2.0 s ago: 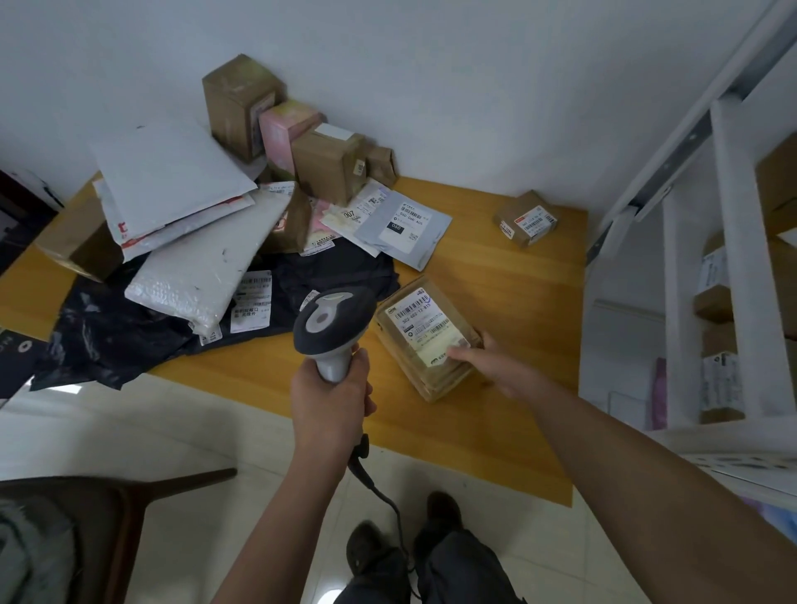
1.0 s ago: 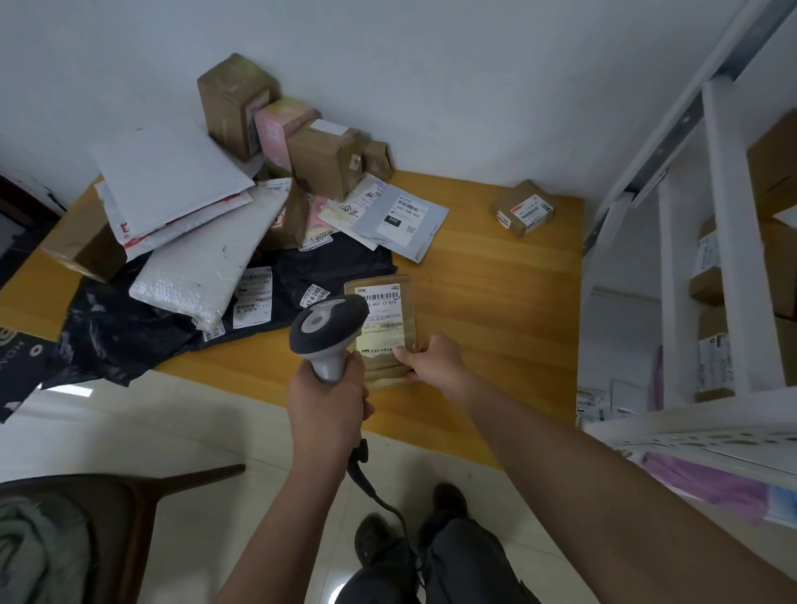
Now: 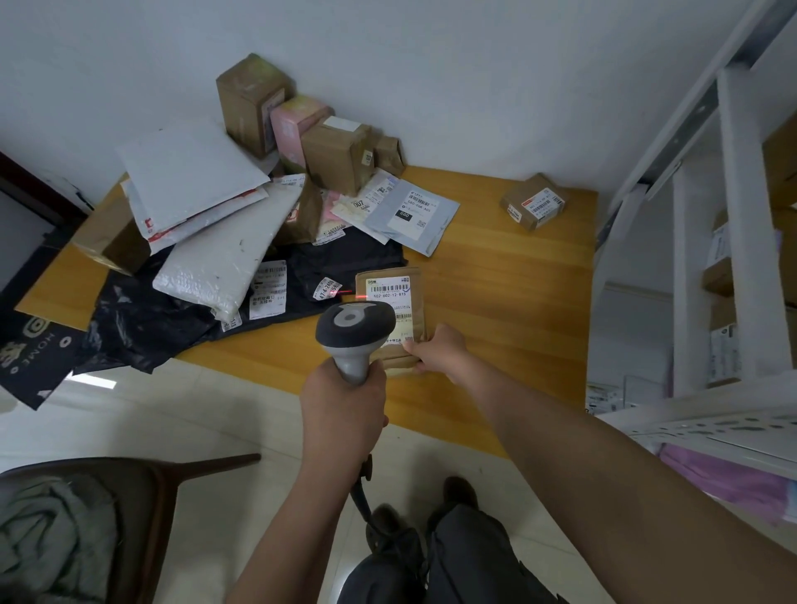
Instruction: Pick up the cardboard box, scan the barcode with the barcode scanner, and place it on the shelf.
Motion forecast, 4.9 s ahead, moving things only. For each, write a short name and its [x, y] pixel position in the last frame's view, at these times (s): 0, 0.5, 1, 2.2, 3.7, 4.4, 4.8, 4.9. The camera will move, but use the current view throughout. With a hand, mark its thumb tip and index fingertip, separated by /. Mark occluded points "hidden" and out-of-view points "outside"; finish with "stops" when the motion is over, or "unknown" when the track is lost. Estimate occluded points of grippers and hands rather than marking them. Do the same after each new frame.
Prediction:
handheld barcode scanner: [355, 333] [342, 328] [342, 318] [336, 326] [339, 470] outside outside outside
taped cardboard box with white and yellow label: [392, 316] [392, 315] [390, 308] [387, 309] [439, 352] outside outside outside
left hand: [374, 362]/[368, 389] [365, 359]/[364, 389] [367, 349]/[368, 378] [359, 353]/[361, 385] [383, 469]/[384, 468] outside outside outside
right hand: [404, 342]/[420, 339] [405, 342]/[419, 343] [411, 331]/[428, 336] [390, 337]/[398, 324] [460, 455]/[464, 404] outside outside outside

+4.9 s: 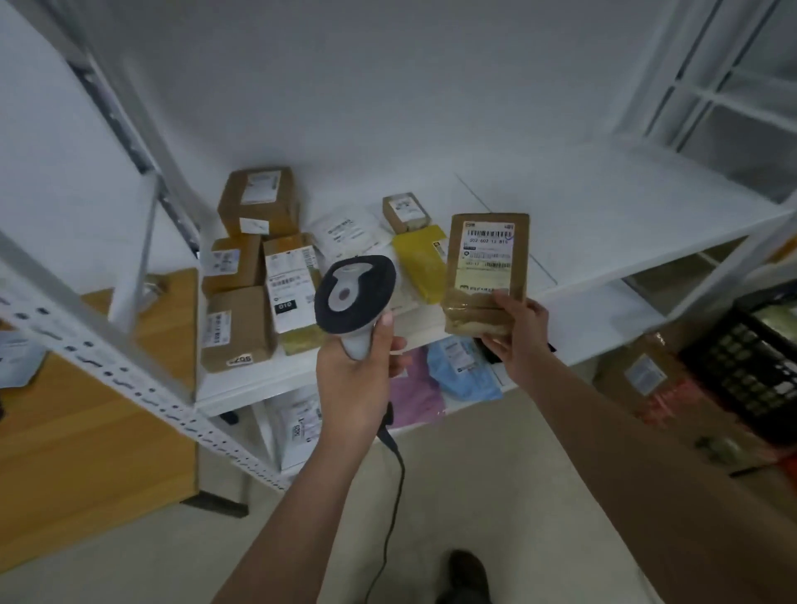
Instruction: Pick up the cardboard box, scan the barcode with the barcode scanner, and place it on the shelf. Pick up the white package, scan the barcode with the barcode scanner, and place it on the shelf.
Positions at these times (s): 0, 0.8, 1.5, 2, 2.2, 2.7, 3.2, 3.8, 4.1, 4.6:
handheld barcode scanner: [355, 303] [455, 230] [374, 268] [6, 456] outside outside outside outside outside outside
taped cardboard box with white and yellow label: [487, 273] [474, 224] [473, 216] [473, 216] [473, 216] hidden hidden hidden hidden hidden
left hand: [385, 317]/[393, 328] [474, 237]/[475, 243] [397, 272]/[399, 283] [58, 450]/[72, 452] outside outside outside outside outside outside
right hand: [490, 297]/[507, 299] [515, 203]/[522, 217] [408, 228]/[424, 197] [200, 413]/[223, 388] [54, 515]/[96, 480] outside outside outside outside outside

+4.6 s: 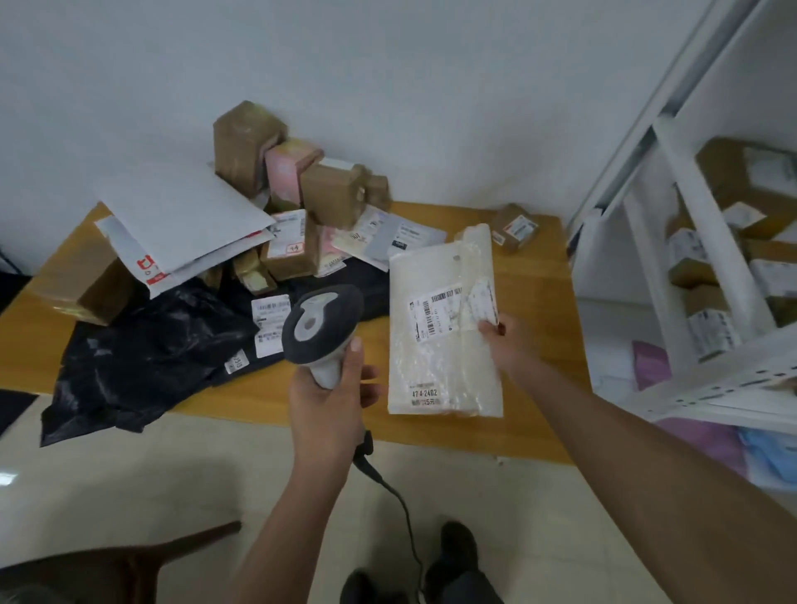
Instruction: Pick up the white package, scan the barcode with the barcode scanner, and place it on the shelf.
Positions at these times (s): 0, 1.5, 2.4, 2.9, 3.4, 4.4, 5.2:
handheld barcode scanner: [323, 333] [441, 363] [473, 364] [470, 353] [472, 353] [473, 351] [463, 382]
white bubble mailer: [445, 326] [454, 348] [447, 347] [447, 348] [448, 346] [446, 347] [450, 370]
left hand: [355, 337]/[361, 353] [467, 370]/[460, 380] [496, 374]/[492, 405] [492, 362]/[494, 402] [498, 362]/[494, 400] [499, 359]/[491, 390] [488, 392]/[492, 426]
right hand: [481, 321]/[477, 323] [485, 384]/[484, 349] [484, 383]/[482, 346] [481, 383]/[481, 347] [482, 383]/[480, 347] [482, 385]/[480, 348] [502, 395]/[523, 342]

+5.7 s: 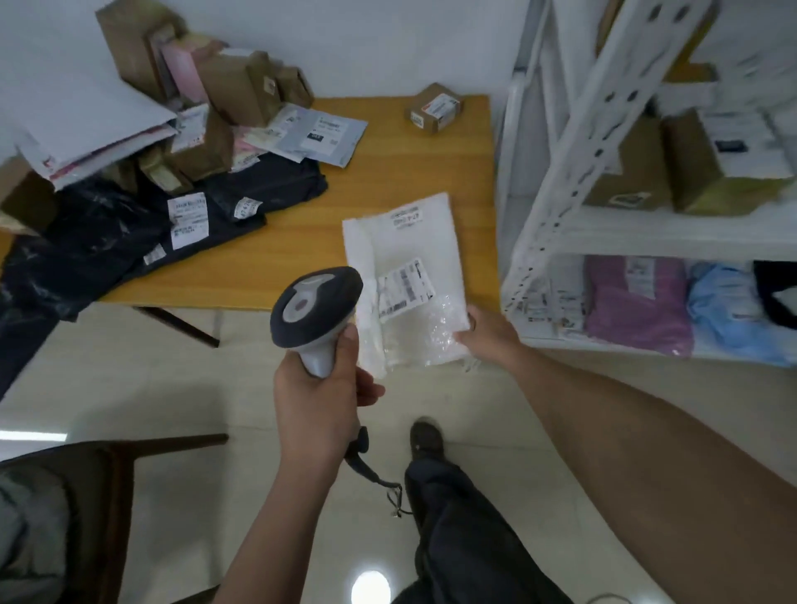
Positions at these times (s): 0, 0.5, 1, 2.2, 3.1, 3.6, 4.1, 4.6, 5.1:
handheld barcode scanner: [316, 315] [601, 354] outside [558, 296] [615, 341] [311, 292] [66, 165] [135, 74] [196, 109]
white bubble mailer: [406, 285] [589, 415] [715, 377] [551, 242] hidden hidden hidden hidden hidden
left hand: [346, 326]/[361, 364] [642, 382]/[625, 417] outside [571, 301]/[569, 314] [643, 348]/[650, 376] [350, 299]/[364, 334] [105, 168]/[132, 205] [161, 81]/[171, 106] [216, 113]/[221, 136]
right hand: [454, 333]/[460, 313] [678, 458]/[666, 447] [777, 431]/[770, 431] [571, 264]/[579, 254] [594, 344]/[584, 299] [396, 306]/[387, 262] [297, 223]/[302, 189] [311, 147]/[329, 143] [343, 169]/[342, 168]

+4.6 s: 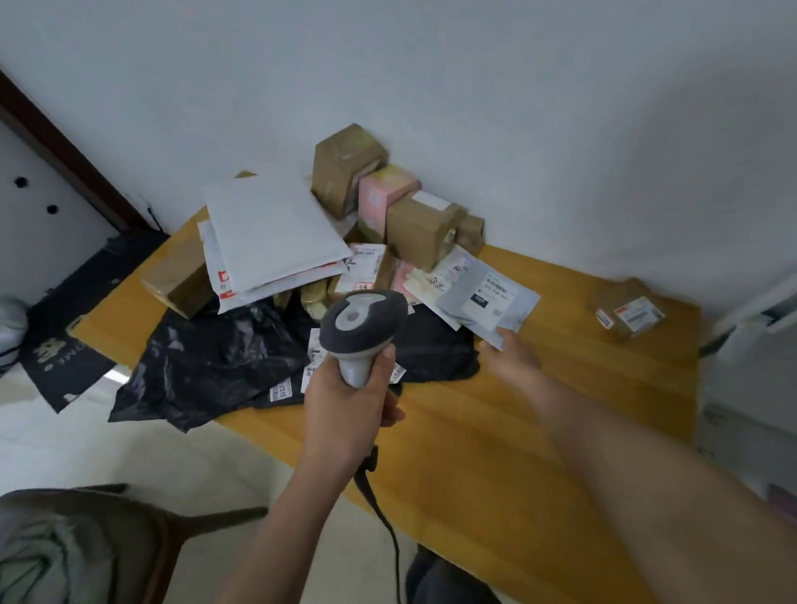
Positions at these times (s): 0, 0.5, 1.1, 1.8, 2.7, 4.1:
handheld barcode scanner: [361, 330] [392, 317] [450, 333] [488, 361] [495, 349] [487, 349]
flat pale grey mailer with 060 label: [488, 301] [491, 303] [493, 380] stops
left hand: [387, 349]/[385, 372] [413, 331]/[408, 354] [467, 352]/[458, 368] [500, 381]/[488, 406] [512, 370]/[495, 388] [505, 370]/[489, 385]
right hand: [481, 339]/[499, 329] [500, 351]/[500, 351] [495, 427]/[526, 381] [494, 431]/[529, 381] [495, 432]/[530, 380] [502, 403]/[543, 398]

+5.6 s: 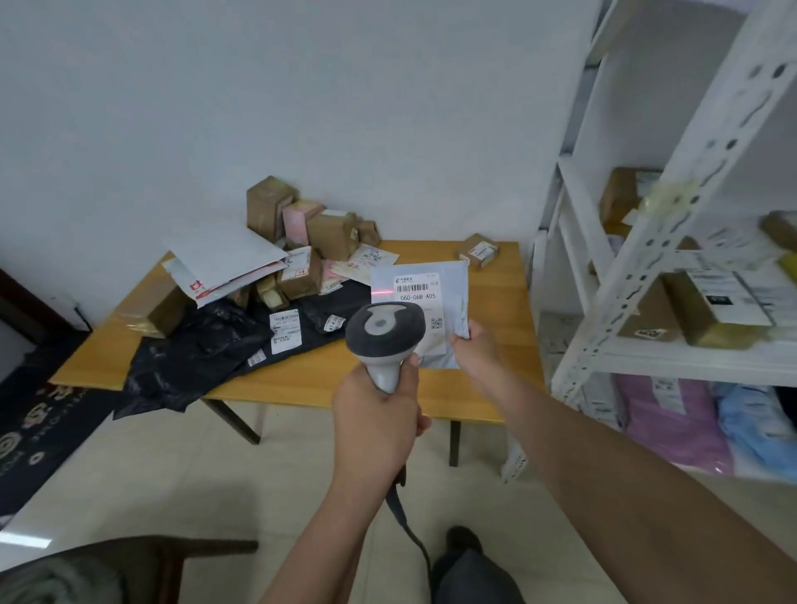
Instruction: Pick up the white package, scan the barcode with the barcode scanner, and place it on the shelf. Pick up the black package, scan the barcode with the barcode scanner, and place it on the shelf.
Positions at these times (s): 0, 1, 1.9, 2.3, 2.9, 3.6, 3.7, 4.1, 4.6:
handheld barcode scanner: [385, 338] [575, 385] outside outside outside outside outside outside [721, 345]
flat pale grey mailer with 060 label: [422, 311] [529, 343] outside outside outside outside outside outside outside
left hand: [412, 352]/[409, 385] [607, 420]/[595, 452] outside outside outside outside outside outside [754, 358]/[759, 400]
right hand: [451, 332]/[443, 321] [563, 379]/[553, 368] outside outside outside outside outside outside [690, 356]/[675, 345]

